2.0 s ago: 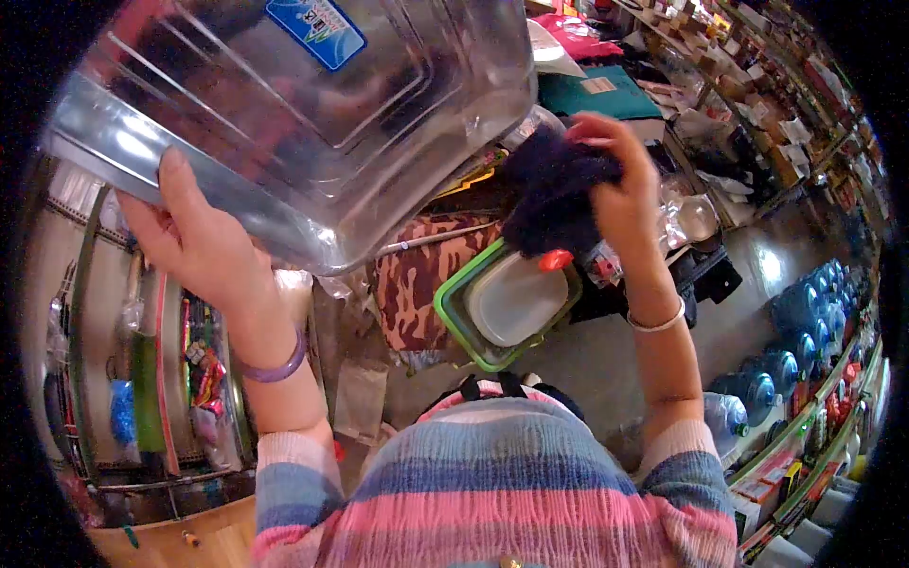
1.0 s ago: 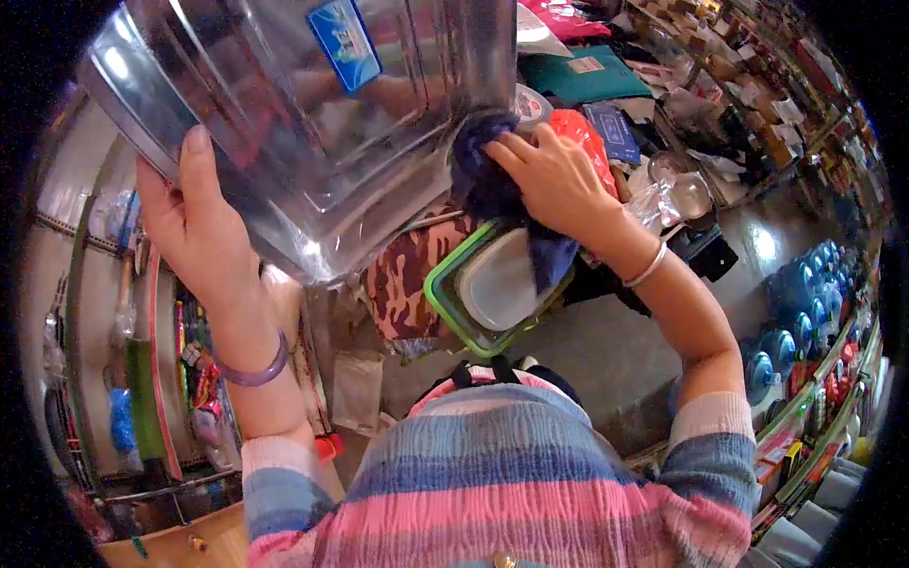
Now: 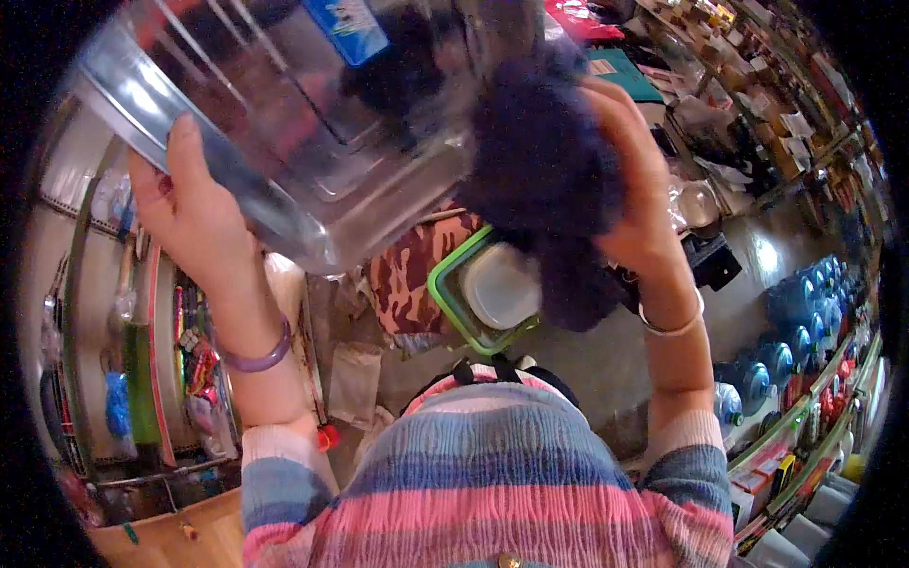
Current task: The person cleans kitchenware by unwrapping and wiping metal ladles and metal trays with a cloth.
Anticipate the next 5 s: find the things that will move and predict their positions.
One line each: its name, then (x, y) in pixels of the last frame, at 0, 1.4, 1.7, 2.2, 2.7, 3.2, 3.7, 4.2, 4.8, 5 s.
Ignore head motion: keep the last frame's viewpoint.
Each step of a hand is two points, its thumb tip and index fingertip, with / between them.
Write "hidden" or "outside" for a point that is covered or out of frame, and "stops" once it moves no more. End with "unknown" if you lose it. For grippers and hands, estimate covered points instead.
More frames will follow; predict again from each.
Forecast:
large metal tray with blue label: (313, 99) (384, 109) (355, 130) (341, 103) (255, 105) (239, 63) (240, 104) (260, 138) (297, 217) (283, 195)
dark blue cloth: (547, 177) (384, 230) (499, 157) (359, 233) (381, 188) (507, 257) (238, 254) (292, 276) (418, 14) (450, 76)
left hand: (175, 122)/(171, 109) (235, 107)/(230, 96) (220, 120)/(220, 109) (202, 134)/(194, 131) (168, 153)/(166, 138) (167, 152)/(183, 125) (308, 180)/(338, 153) (319, 209)/(343, 183) (345, 215)/(368, 192) (361, 227)/(384, 204)
right hand: (544, 193)/(524, 136) (448, 253)/(424, 224) (548, 175)/(525, 147) (429, 262)/(390, 199) (411, 225)/(350, 143) (516, 242)/(489, 200) (326, 298)/(271, 246) (364, 344)/(309, 314) (438, 8)/outside (445, 73)/(449, 30)

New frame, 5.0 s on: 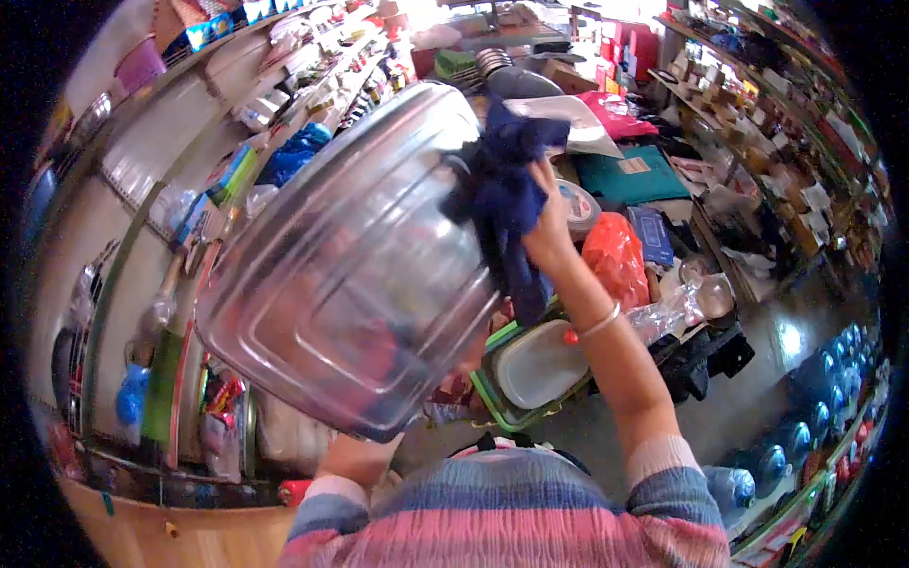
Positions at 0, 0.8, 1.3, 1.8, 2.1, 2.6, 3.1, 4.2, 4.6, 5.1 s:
large metal tray with blue label: (362, 263) (362, 292) (335, 261) (352, 190) (323, 244) (543, 163) (638, 176) (627, 195) stops
dark blue cloth: (508, 192) (479, 264) (455, 334) (423, 289) (443, 330) (600, 380) (666, 429) (604, 429) (537, 349) (627, 390)
left hand: (424, 302)/(444, 286) (423, 311)/(439, 294) (398, 272)/(404, 258) (417, 283)/(421, 271) (392, 287)/(394, 278) (488, 181)/(482, 176) (610, 164)/(610, 164) (511, 333)/(507, 316) (529, 348)/(557, 347) (539, 406)/(558, 392)
right hand: (505, 189)/(510, 152) (490, 281)/(486, 247) (463, 358)/(457, 319) (409, 358)/(380, 342) (432, 367)/(405, 337) (599, 393)/(591, 368) (666, 432)/(667, 420) (617, 429)/(616, 415) (534, 399)/(538, 362) (637, 385)/(653, 378)

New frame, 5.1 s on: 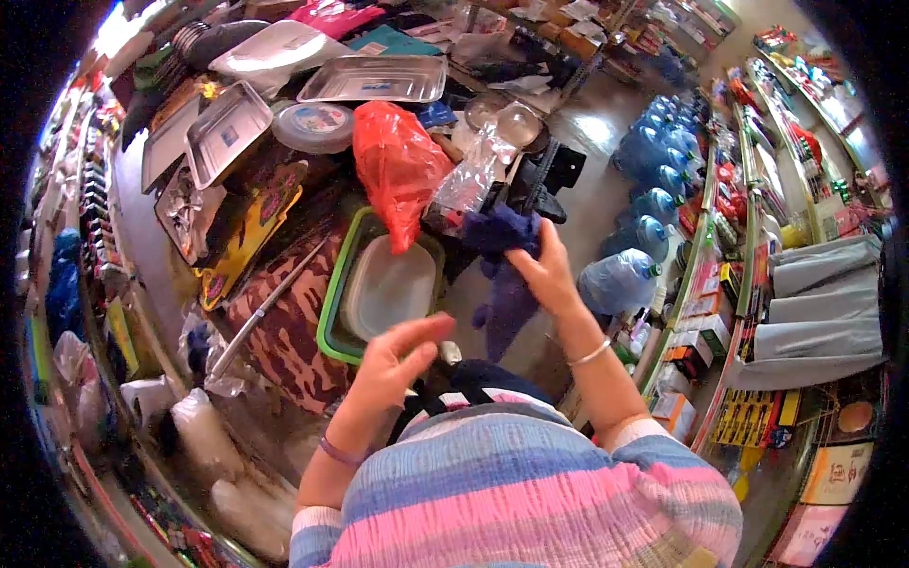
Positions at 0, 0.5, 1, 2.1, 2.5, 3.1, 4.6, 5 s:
dark blue cloth: (501, 263) (571, 224) (589, 171) (633, 42) (560, 83) (562, 104) (534, 49) (511, 56)
plastic-wrapped ladle with red handle: (480, 168) (480, 168) (480, 144) (455, 118) (467, 132) (433, 112) (399, 69) (443, 148)
left hand: (435, 348)/(438, 317) (484, 188)/(460, 160) (479, 177)/(467, 164) (486, 180)/(469, 173) (486, 159)/(471, 143) (424, 155)/(416, 141) (468, 142)/(461, 137) (506, 136)/(498, 139)
right hand: (509, 253)/(519, 235) (579, 213)/(582, 199) (598, 164)/(595, 156) (633, 31)/(635, 21) (551, 53)/(547, 38) (576, 76)/(570, 74) (549, 2)/(538, 2) (522, 83)/(487, 27)

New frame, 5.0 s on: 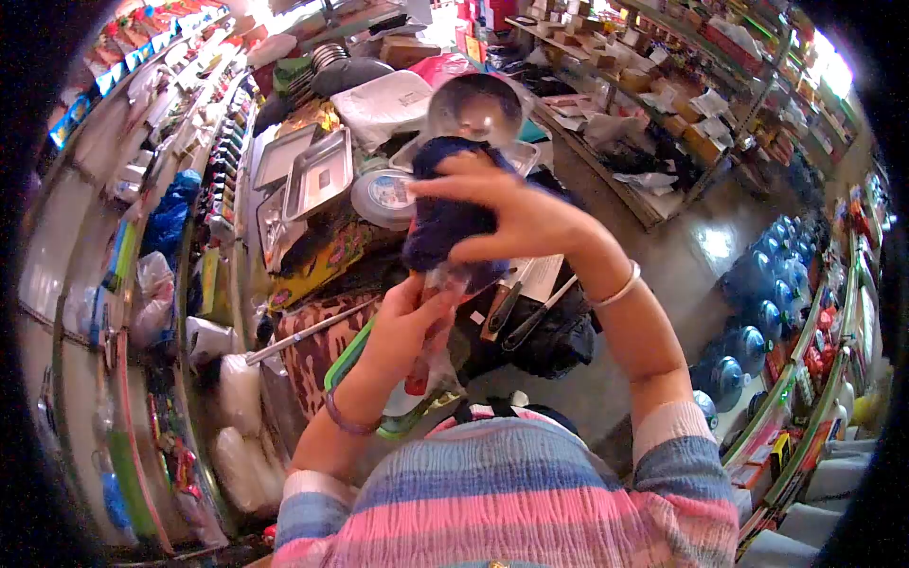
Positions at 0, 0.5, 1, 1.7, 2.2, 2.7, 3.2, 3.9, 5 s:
dark blue cloth: (452, 213) (446, 223) (450, 202) (532, 232) (537, 134) (511, 248) (456, 273) (519, 192) (582, 161)
plastic-wrapped ladle with red handle: (447, 270) (504, 161) (453, 260) (410, 181) (466, 250) (415, 178) (504, 164) (504, 122) (404, 132)
left hand: (455, 293)/(458, 290) (474, 302)/(478, 289) (453, 303)/(457, 294) (420, 291)/(423, 279) (457, 328)/(459, 320) (427, 270)/(426, 258) (423, 295)/(422, 269) (417, 295)/(409, 276) (392, 282)/(370, 269)
right hand: (465, 244)/(423, 181) (457, 228)/(458, 200) (461, 182)/(449, 164) (563, 205)/(549, 180) (508, 144)/(492, 128) (568, 211)/(527, 188) (464, 252)/(452, 217) (500, 174)/(509, 144) (529, 155)/(542, 117)

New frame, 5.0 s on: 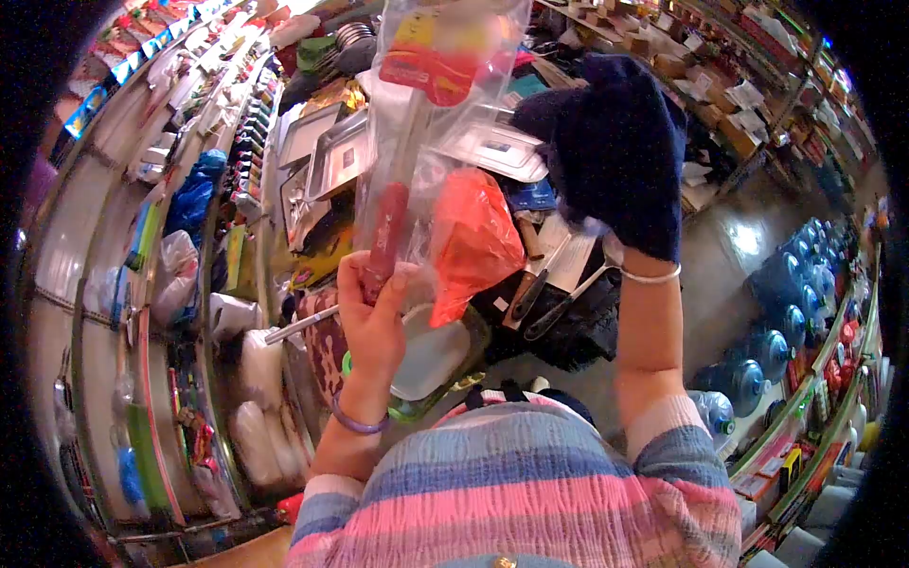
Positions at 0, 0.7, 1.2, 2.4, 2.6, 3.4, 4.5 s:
dark blue cloth: (614, 149) (543, 212) (608, 202) (524, 262) (516, 286) (527, 296) (527, 261)
plastic-wrapped ladle with red handle: (419, 114) (463, 114) (448, 111) (415, 161) (420, 192) (353, 196) (360, 159)
left hand: (405, 273)/(383, 259) (423, 282)/(397, 266) (415, 276)/(388, 258) (401, 170)/(418, 166) (419, 163)/(427, 163) (297, 183)/(303, 173) (369, 155)/(358, 125)
right hand: (556, 140)/(571, 100) (510, 144)/(498, 131) (550, 171)/(565, 115) (472, 270)/(456, 262) (471, 293)/(460, 290) (479, 279)/(471, 255) (468, 262)/(454, 237)

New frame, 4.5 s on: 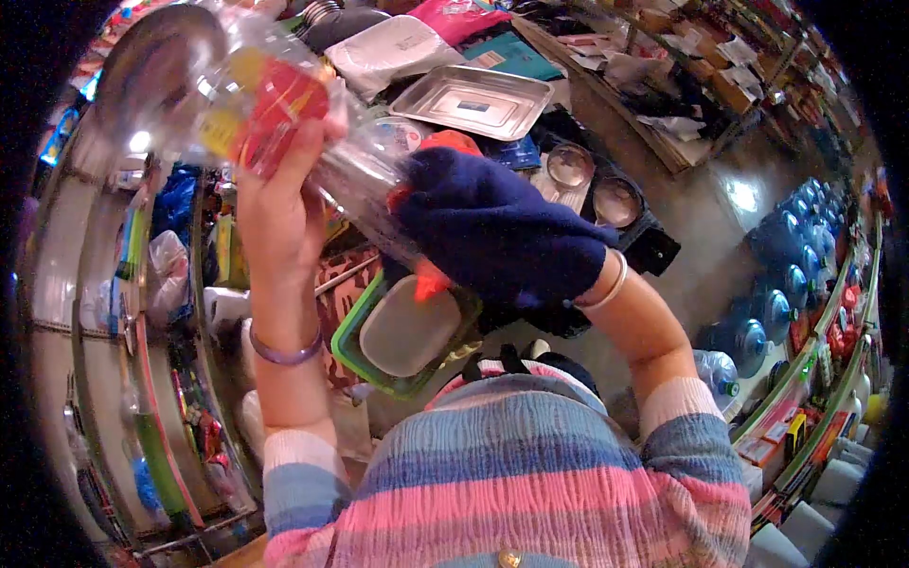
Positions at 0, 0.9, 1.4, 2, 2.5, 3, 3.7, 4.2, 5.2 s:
dark blue cloth: (497, 227) (535, 252) (559, 230) (505, 238) (538, 204) (533, 218) (496, 293) (606, 264) (730, 296)
plastic-wrapped ladle with red handle: (298, 135) (329, 175) (317, 174) (335, 165) (329, 170) (321, 175) (321, 139) (449, 172) (534, 161)
left hand: (306, 129)/(294, 100) (284, 119)/(290, 103) (275, 134)/(281, 116) (302, 109)/(312, 89) (299, 115)/(309, 100) (295, 126)/(305, 111) (303, 92)/(312, 79) (454, 167)/(459, 168) (543, 222)/(539, 188)
right hand: (429, 234)/(411, 207) (485, 267)/(477, 236) (522, 217)/(512, 186) (461, 265)/(443, 246) (488, 220)/(471, 188) (495, 227)/(473, 198) (452, 309)/(432, 279) (593, 295)/(583, 260) (780, 288)/(789, 267)

